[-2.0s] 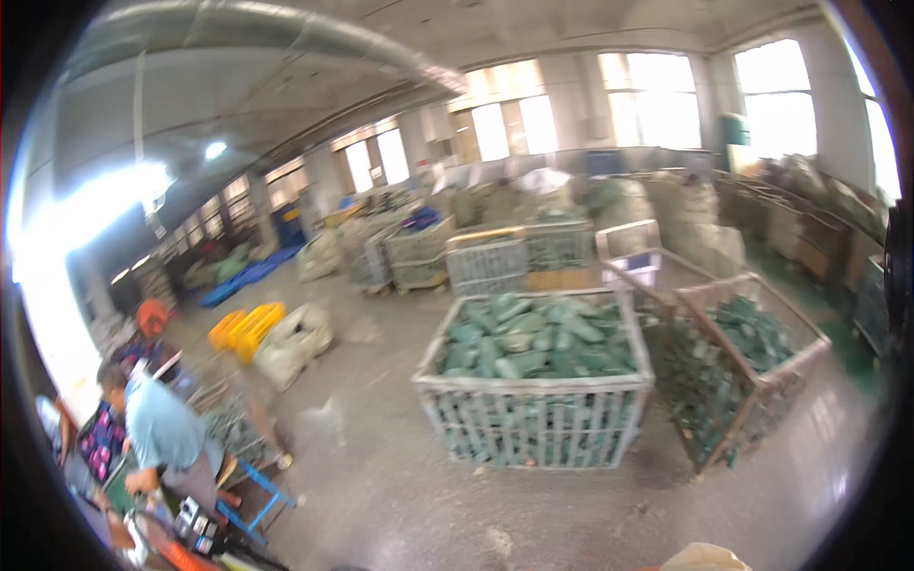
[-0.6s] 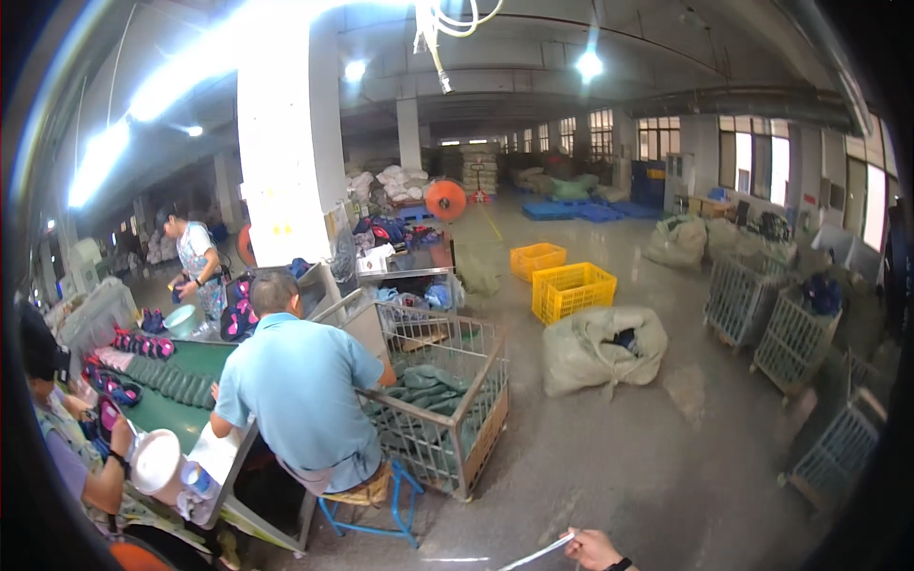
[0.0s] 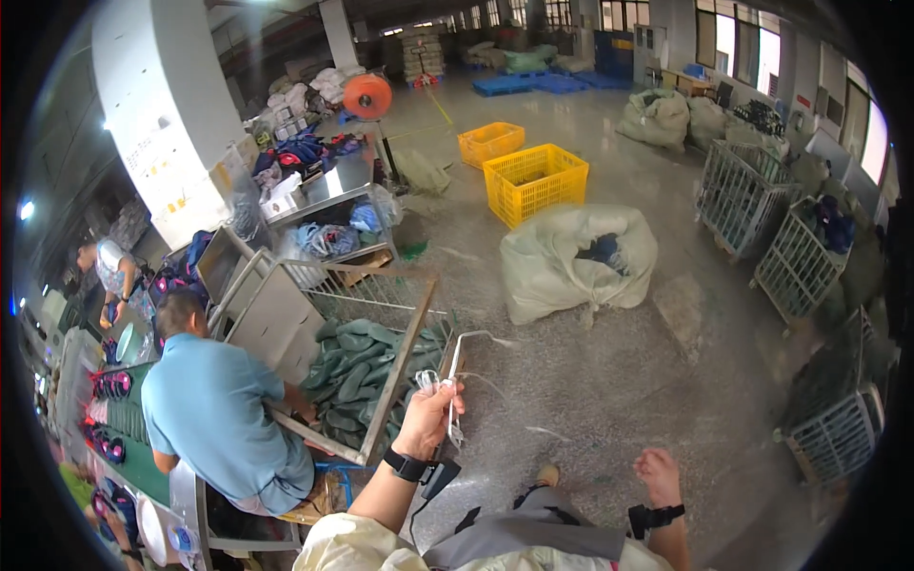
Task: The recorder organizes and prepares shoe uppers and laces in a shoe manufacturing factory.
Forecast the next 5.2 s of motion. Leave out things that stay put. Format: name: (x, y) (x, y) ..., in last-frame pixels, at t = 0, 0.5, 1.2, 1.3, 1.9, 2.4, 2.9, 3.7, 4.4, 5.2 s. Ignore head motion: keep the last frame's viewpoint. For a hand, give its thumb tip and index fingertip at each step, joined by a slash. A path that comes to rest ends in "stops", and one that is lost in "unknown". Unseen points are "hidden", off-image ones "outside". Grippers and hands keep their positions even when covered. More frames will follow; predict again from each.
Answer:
white lace bundle: (446, 385) (477, 305) (450, 250) (444, 247) (375, 264) (333, 242) (300, 224) (255, 254) (263, 267) (260, 239)
left hand: (450, 385)/(460, 389) (483, 309)/(489, 314) (437, 237)/(441, 244) (430, 233)/(432, 240) (371, 227)/(379, 223) (345, 193)/(345, 195) (299, 220)/(298, 218) (243, 253)/(241, 258) (269, 261)/(269, 264) (266, 234)/(265, 240)
right hand: (654, 452)/(649, 448) (503, 302)/(494, 287) (478, 228)/(484, 231) (468, 229)/(476, 232) (425, 258)/(429, 261) (358, 209)/(347, 207) (315, 217)/(316, 221) (272, 241)/(276, 243) (266, 253)/(270, 254) (258, 235)/(261, 237)

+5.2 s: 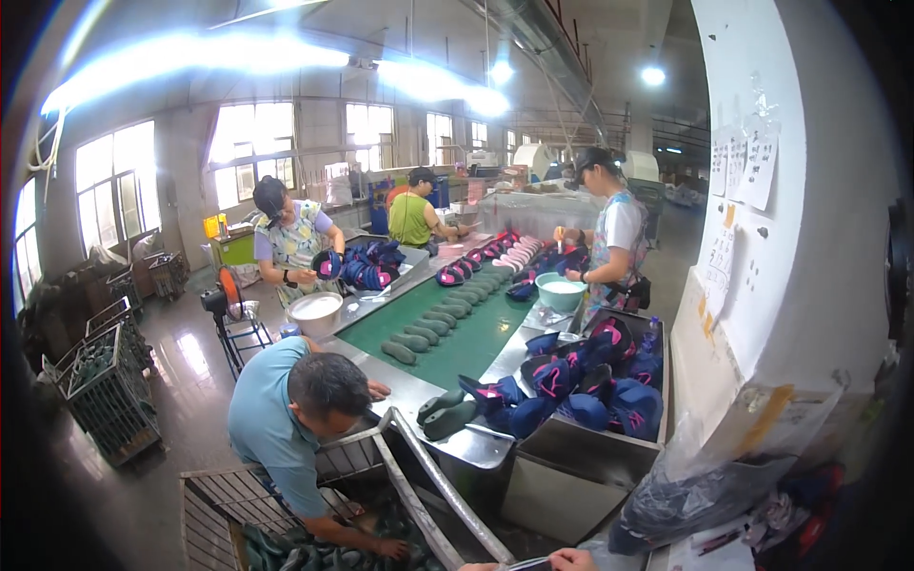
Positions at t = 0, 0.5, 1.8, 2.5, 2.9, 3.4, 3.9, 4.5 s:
white lace bundle: (526, 564) outside outside outside outside outside outside outside
left hand: outside outside outside outside outside/(516, 569) outside outside outside
right hand: (552, 559)/(549, 563) outside outside/(497, 567) (563, 541)/(549, 551) outside outside outside outside

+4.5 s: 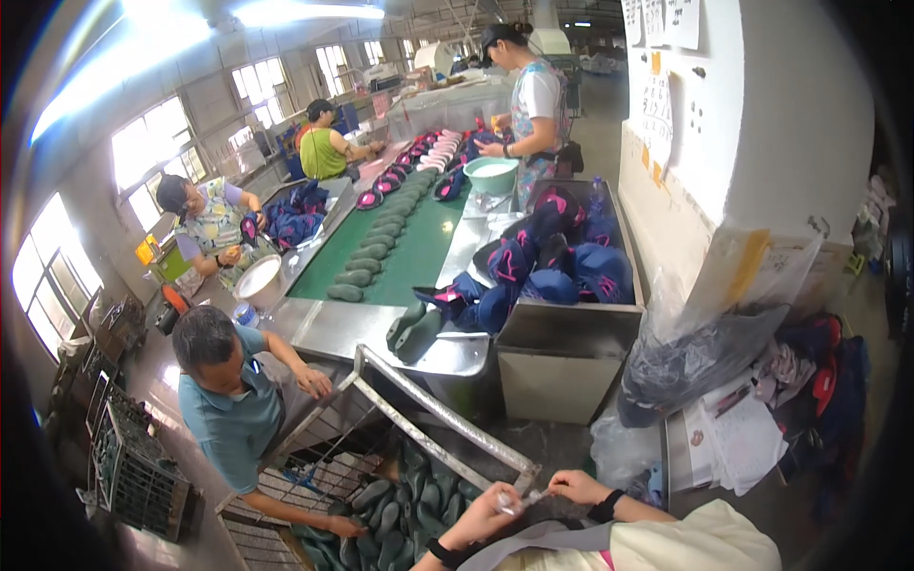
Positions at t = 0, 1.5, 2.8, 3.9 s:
white lace bundle: (521, 501) (491, 466) (509, 459) (506, 466)
left hand: (520, 507)/(521, 506) (459, 462)/(500, 456) (482, 477)/(489, 465) (482, 478)/(482, 471)
right hand: (551, 487)/(551, 488) (536, 487)/(537, 490) (572, 463)/(575, 466) (565, 467)/(560, 462)

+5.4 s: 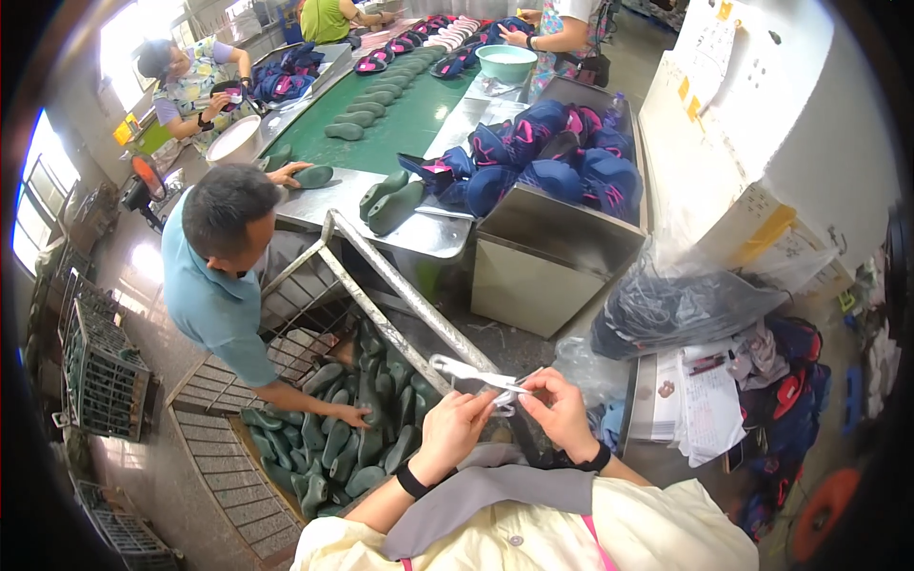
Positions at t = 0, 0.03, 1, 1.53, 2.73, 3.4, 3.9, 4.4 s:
white lace bundle: (483, 380) (482, 382) (496, 391) (506, 382) outside outside outside outside
left hand: (491, 412)/(493, 397) (491, 412)/(493, 397) (492, 396)/(491, 389) (514, 407)/(528, 399) outside outside outside outside
right hand: (524, 396)/(525, 389) (523, 396)/(524, 389) (519, 406)/(520, 394) (531, 419)/(536, 409) outside outside outside outside

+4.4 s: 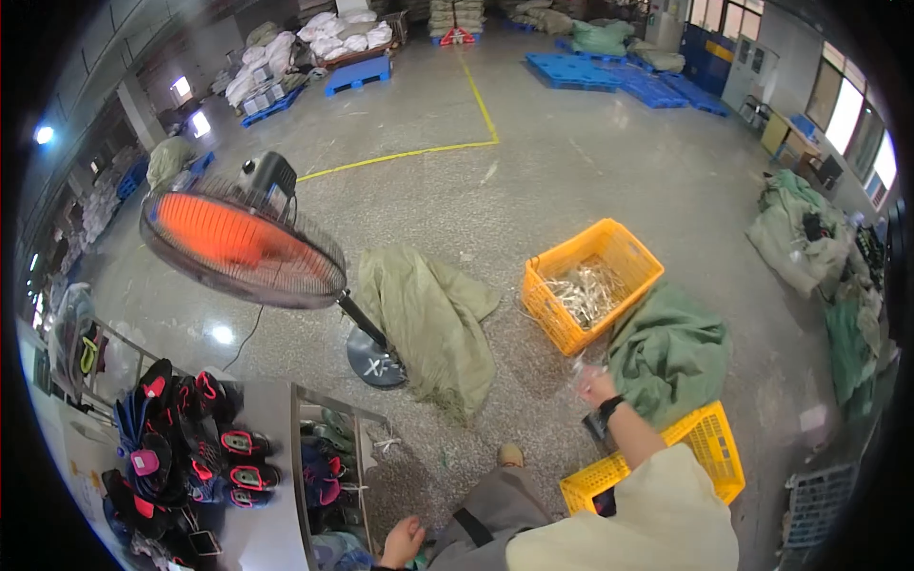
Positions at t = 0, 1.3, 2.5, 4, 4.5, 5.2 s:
right hand: (583, 371)/(583, 370) (461, 536)/(455, 531) outside outside outside outside

